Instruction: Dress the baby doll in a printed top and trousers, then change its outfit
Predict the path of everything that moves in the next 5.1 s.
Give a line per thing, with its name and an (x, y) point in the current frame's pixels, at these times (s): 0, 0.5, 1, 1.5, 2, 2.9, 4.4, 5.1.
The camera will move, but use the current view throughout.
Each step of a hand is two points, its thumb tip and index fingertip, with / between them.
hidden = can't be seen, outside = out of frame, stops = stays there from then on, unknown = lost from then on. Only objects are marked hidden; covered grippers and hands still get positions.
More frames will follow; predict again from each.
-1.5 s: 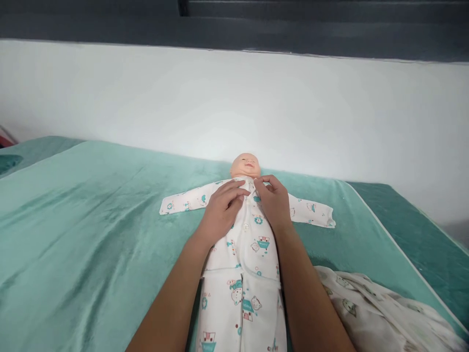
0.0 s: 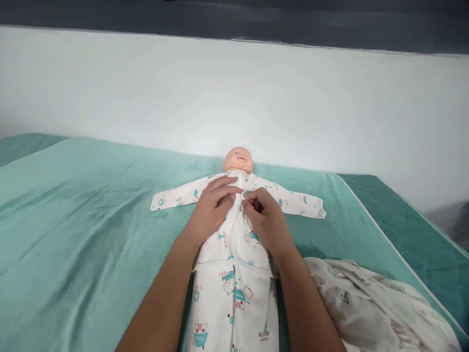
white printed baby top: (237, 217) (238, 216) (239, 216) (238, 216) (237, 215) (238, 215) (239, 207) (217, 211)
left hand: (233, 195)/(245, 192) (234, 196)/(245, 192) (239, 219)/(243, 219) (235, 216)/(237, 218) (240, 210)/(235, 217) (233, 202)/(229, 212) (191, 186)/(202, 179) (184, 188)/(188, 173)
right hand: (246, 201)/(247, 206) (253, 195)/(255, 200) (255, 193)/(258, 199) (239, 224)/(249, 230) (240, 221)/(249, 228) (247, 212)/(254, 223) (283, 198)/(273, 184) (222, 190)/(216, 182)

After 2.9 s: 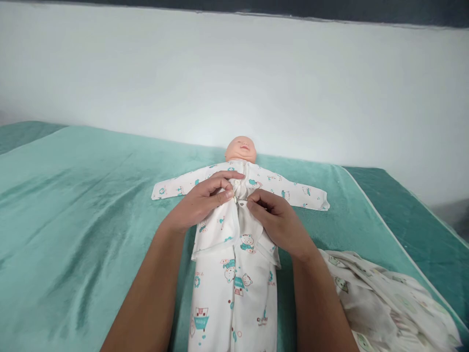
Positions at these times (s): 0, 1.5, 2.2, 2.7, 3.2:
baby doll: (237, 240) (237, 240) (240, 232) (239, 233) (256, 232)
white printed baby top: (239, 205) (236, 198) (210, 201) (204, 205) (212, 208)
left hand: (234, 190)/(230, 201) (191, 175)/(203, 169) (184, 177)/(189, 162) (189, 172)/(192, 169) (182, 179)/(191, 178)
right hand: (249, 201)/(256, 213) (286, 189)/(276, 175) (223, 180)/(217, 172) (198, 182)/(199, 176) (218, 166)/(221, 166)

